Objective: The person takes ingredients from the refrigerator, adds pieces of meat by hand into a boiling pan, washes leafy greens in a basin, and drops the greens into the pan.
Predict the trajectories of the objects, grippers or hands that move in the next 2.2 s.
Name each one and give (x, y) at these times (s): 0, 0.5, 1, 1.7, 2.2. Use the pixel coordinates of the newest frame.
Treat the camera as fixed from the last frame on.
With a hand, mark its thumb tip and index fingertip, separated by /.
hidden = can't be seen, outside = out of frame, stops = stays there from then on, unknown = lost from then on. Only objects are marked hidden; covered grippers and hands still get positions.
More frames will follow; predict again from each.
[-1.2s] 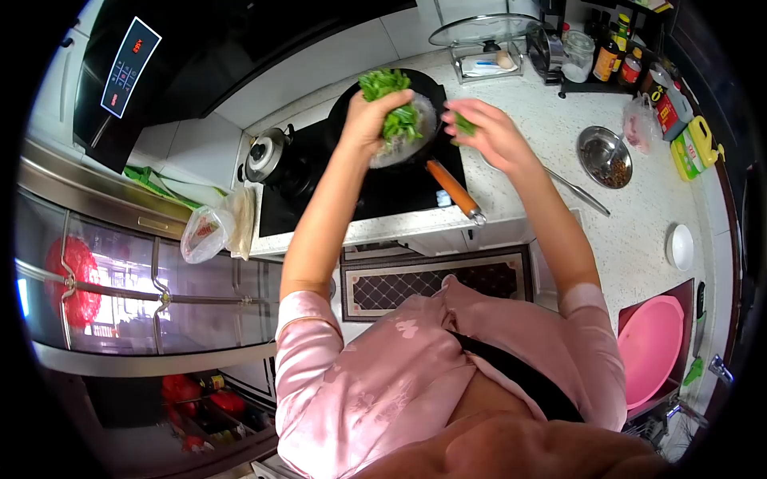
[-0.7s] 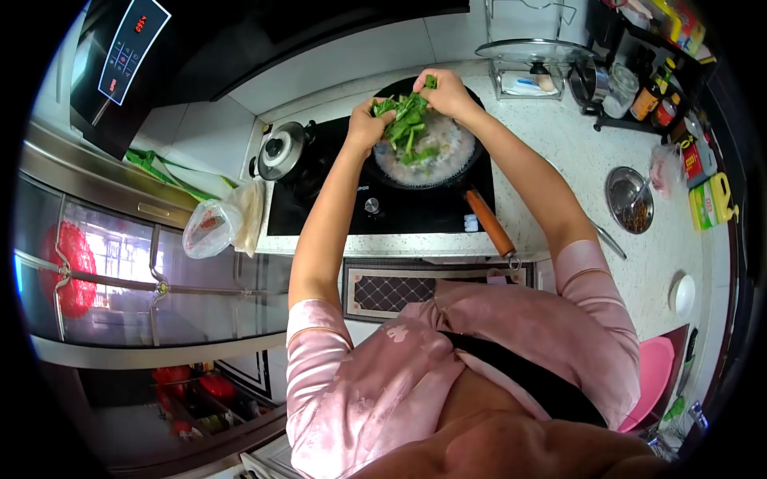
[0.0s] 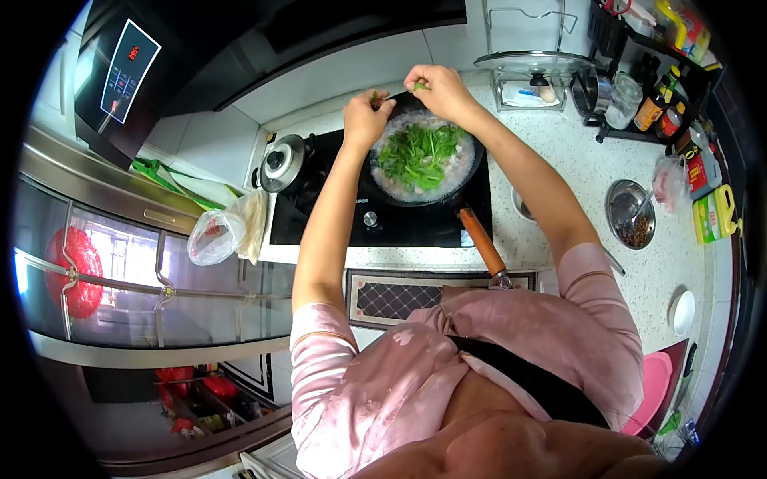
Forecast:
left hand: (395, 106)/(385, 97) (351, 99)/(406, 112) (327, 115)/(384, 116) (328, 126)/(382, 123) (373, 141)/(378, 141)
right hand: (409, 89)/(410, 86) (393, 130)/(390, 114) (392, 147)/(392, 138) (414, 145)/(413, 134) (424, 167)/(415, 142)

